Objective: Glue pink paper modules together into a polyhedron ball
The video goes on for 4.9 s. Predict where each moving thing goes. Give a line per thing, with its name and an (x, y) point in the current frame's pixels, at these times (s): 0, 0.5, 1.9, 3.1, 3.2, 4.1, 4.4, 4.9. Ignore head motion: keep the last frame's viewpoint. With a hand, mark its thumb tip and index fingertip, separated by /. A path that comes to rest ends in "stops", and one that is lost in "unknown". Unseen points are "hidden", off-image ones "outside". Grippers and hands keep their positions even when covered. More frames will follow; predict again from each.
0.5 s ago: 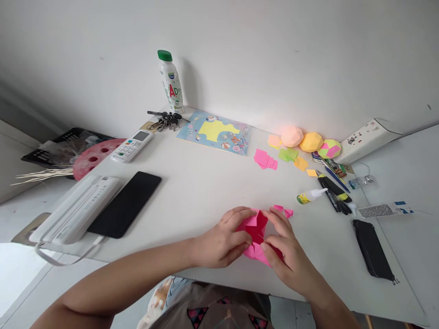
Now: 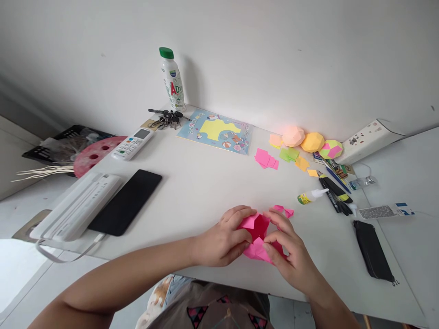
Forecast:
left hand: (245, 242)/(252, 243) (245, 242)/(251, 243) (246, 244)/(251, 242) (250, 262)/(261, 211) (251, 261)/(262, 211) stops
right hand: (267, 244)/(266, 251) (266, 243)/(268, 253) (269, 244)/(269, 254) (265, 241)/(266, 247) (265, 240)/(265, 246) (259, 240)/(262, 247) (257, 239)/(262, 247) (255, 239)/(259, 247)

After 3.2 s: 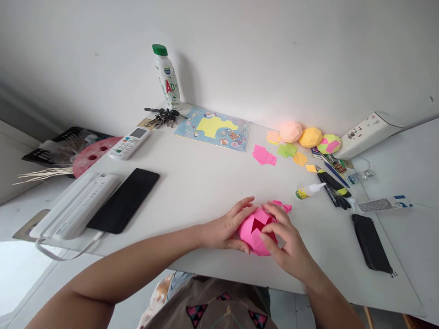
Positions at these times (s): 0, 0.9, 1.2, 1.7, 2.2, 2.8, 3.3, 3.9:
right hand: (262, 234)/(263, 240) (256, 234)/(260, 241) (255, 233)/(260, 241) (252, 233)/(257, 241) (250, 236)/(255, 244) (252, 240)/(257, 247) (253, 235)/(254, 243) (256, 232)/(256, 242)

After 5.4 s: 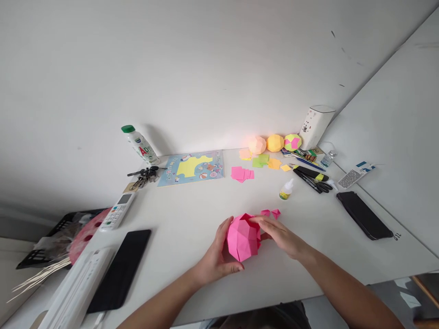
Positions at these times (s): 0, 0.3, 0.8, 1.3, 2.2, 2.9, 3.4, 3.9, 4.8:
pink paper polyhedron ball: (244, 238) (241, 236) (239, 239) (244, 248) (250, 235) (242, 231) (242, 233) (236, 234) (238, 233)
left hand: (241, 267)/(232, 218) (239, 255)/(231, 216) (236, 253)/(226, 221) (238, 259)/(232, 229) (234, 239)/(238, 254) (223, 227)/(225, 224) (230, 236)/(233, 229) (219, 225)/(228, 223) (215, 222)/(222, 227)
right hand: (258, 218)/(245, 220) (256, 225)/(251, 229) (256, 235)/(257, 237) (258, 231)/(257, 232) (267, 231)/(255, 213) (250, 239)/(249, 221) (257, 235)/(252, 225) (255, 230)/(253, 227) (270, 204)/(265, 208)

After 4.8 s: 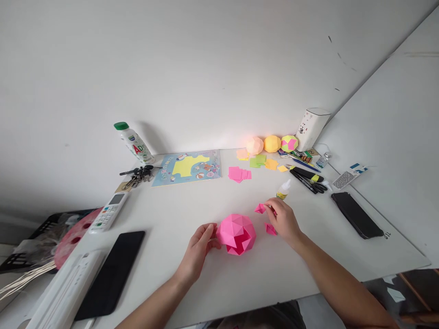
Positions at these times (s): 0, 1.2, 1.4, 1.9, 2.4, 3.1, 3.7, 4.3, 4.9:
glue bottle with yellow label: (283, 190) (283, 190) (274, 190) (264, 192) (276, 190) (260, 236) (260, 238) (260, 238) (261, 242)
small folded pink paper module: (260, 209) (230, 263) (228, 267) (229, 265) (225, 261) (230, 261) (229, 263) (229, 263) (230, 269)
left hand: (213, 223)/(219, 228) (232, 265)/(230, 269) (232, 270)/(223, 273) (233, 266)/(231, 262) (232, 256)/(228, 272) (233, 258)/(231, 270) (233, 260)/(232, 268) (232, 260)/(233, 269) (235, 262)/(233, 273)
right hand: (267, 204)/(262, 208) (279, 197)/(284, 187) (273, 198)/(275, 190) (267, 199)/(268, 192) (284, 186)/(281, 185) (265, 238)/(262, 230) (262, 239)/(263, 231) (262, 241)/(264, 233) (262, 247)/(264, 236)

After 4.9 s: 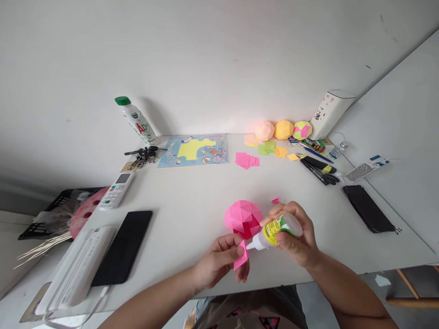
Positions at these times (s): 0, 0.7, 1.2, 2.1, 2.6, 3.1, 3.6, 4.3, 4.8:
glue bottle with yellow label: (276, 231) (276, 232) (277, 236) (277, 232) (277, 232) (280, 235) (286, 223) (265, 188) (256, 201)
small folded pink paper module: (241, 255) (242, 257) (242, 256) (241, 258) (242, 257) (242, 257) (243, 255) (251, 255) (237, 245)
left hand: (245, 248)/(241, 258) (245, 250)/(243, 258) (245, 249)/(241, 258) (245, 251)/(242, 260) (245, 251)/(242, 259) (245, 251)/(241, 260) (244, 250)/(243, 260) (245, 260)/(252, 259) (239, 243)/(240, 251)
right hand: (279, 237)/(279, 226) (277, 235)/(279, 225) (278, 242)/(280, 231) (283, 237)/(281, 226) (280, 239)/(278, 224) (282, 246)/(280, 226) (286, 229)/(288, 214) (274, 184)/(268, 188) (263, 196)/(261, 198)

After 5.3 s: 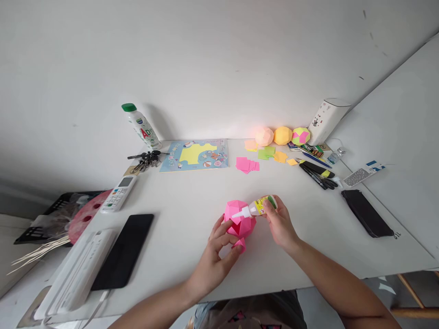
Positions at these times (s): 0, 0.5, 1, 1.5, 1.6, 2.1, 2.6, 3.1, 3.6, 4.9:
glue bottle with yellow label: (258, 207) (267, 212) (270, 233) (267, 235) (267, 235) (267, 237) (269, 219) (265, 206) stops
left hand: (242, 244)/(244, 250) (237, 237)/(243, 239) (240, 240)/(250, 239) (240, 241)/(249, 242) (241, 241)/(249, 242) (241, 240)/(249, 241) (240, 241)/(250, 241) (240, 240)/(248, 243) stops
right hand: (265, 199)/(262, 204) (270, 207)/(270, 206) (264, 241)/(272, 224) (262, 244)/(265, 226) (262, 244)/(265, 226) (262, 246)/(265, 226) (269, 220)/(270, 210) (272, 196)/(269, 201) (270, 195)/(268, 200) (267, 193)/(265, 200)

